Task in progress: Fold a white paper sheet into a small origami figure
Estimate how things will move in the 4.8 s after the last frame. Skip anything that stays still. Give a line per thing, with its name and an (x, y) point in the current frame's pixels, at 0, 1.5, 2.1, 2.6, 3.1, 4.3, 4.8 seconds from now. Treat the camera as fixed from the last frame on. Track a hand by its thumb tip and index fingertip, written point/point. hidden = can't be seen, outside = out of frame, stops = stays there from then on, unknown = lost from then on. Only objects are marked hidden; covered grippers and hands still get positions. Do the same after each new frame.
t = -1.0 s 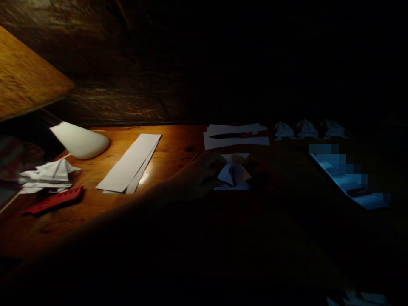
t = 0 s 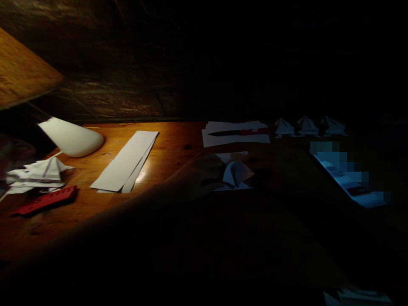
left hand: (224, 184)/(226, 183) (226, 186)/(227, 180) (224, 185)/(227, 172) (222, 183)/(234, 172) (228, 185)/(231, 177) (236, 182)/(238, 172) (232, 187)/(234, 185)
right hand: (246, 181)/(241, 181) (246, 185)/(239, 189) (241, 181)/(237, 181) (243, 186)/(235, 173) (242, 185)/(234, 174) unknown

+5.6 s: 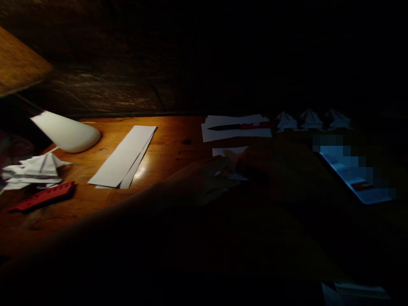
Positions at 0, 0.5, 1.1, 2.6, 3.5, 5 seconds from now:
left hand: (225, 189)/(238, 186) (223, 187)/(236, 183) (224, 187)/(225, 186) (225, 187)/(236, 185) (224, 178)/(230, 177) (215, 179)/(223, 187)
right hand: (246, 186)/(237, 177) (247, 184)/(237, 178) (244, 186)/(239, 182) (247, 178)/(238, 172) (254, 181)/(241, 187) (250, 181)/(233, 175)

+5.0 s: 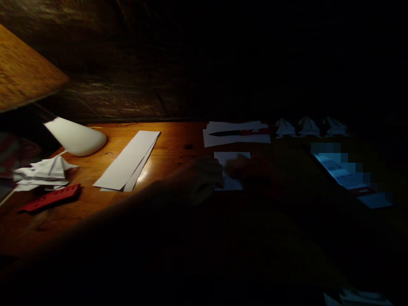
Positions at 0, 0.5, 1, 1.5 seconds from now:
left hand: (216, 184)/(223, 191) (226, 189)/(228, 188) (226, 188)/(237, 184) (228, 189)/(237, 183)
right hand: (250, 185)/(233, 179) (248, 185)/(242, 186) (247, 185)/(236, 177) (247, 185)/(240, 181)

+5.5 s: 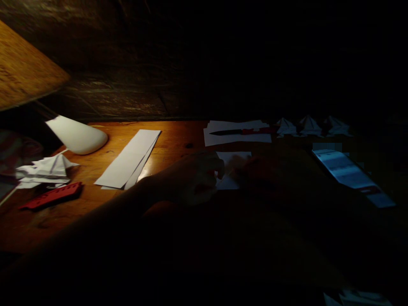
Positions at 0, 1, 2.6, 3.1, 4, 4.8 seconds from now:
partly folded white origami paper: (231, 171) (231, 171) (236, 177) (225, 142) (235, 170) (234, 174)
left hand: (214, 190)/(211, 193) (222, 195)/(215, 193) (230, 187)/(229, 171) (221, 163)/(221, 147) (231, 176)/(223, 156) (228, 184)/(220, 148)
right hand: (250, 190)/(247, 189) (244, 189)/(233, 168) (246, 165)/(252, 170) (250, 155)/(246, 142) (243, 178)/(246, 171) (239, 176)/(247, 171)

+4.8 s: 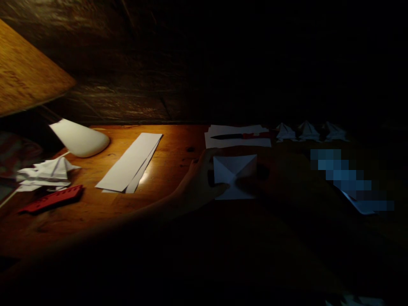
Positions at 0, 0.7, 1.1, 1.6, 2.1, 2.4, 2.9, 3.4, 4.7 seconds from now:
partly folded white origami paper: (235, 178) (234, 179) (235, 179) (236, 181) (237, 183) (239, 185) (239, 188) stops
left hand: (229, 188)/(221, 152) (231, 195)/(227, 152) (229, 193)/(231, 159) (225, 193)/(232, 165) (227, 196)/(234, 166) (227, 195)/(238, 169) (226, 201)/(229, 186) (223, 191)/(221, 190) (220, 194)/(220, 201)

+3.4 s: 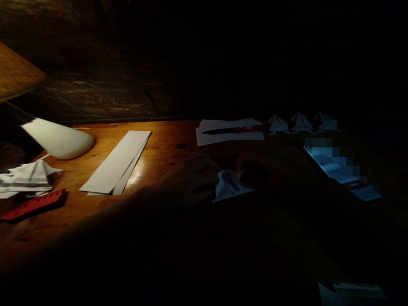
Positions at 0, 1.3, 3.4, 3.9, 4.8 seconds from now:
left hand: (215, 188)/(213, 187) (213, 191)/(213, 198) (214, 190)/(221, 177) (216, 200)/(225, 188) (216, 199)/(222, 187)
right hand: (243, 185)/(239, 175) (242, 186)/(236, 196) (243, 187)/(236, 195) (242, 185)/(233, 188) (246, 187)/(235, 187)

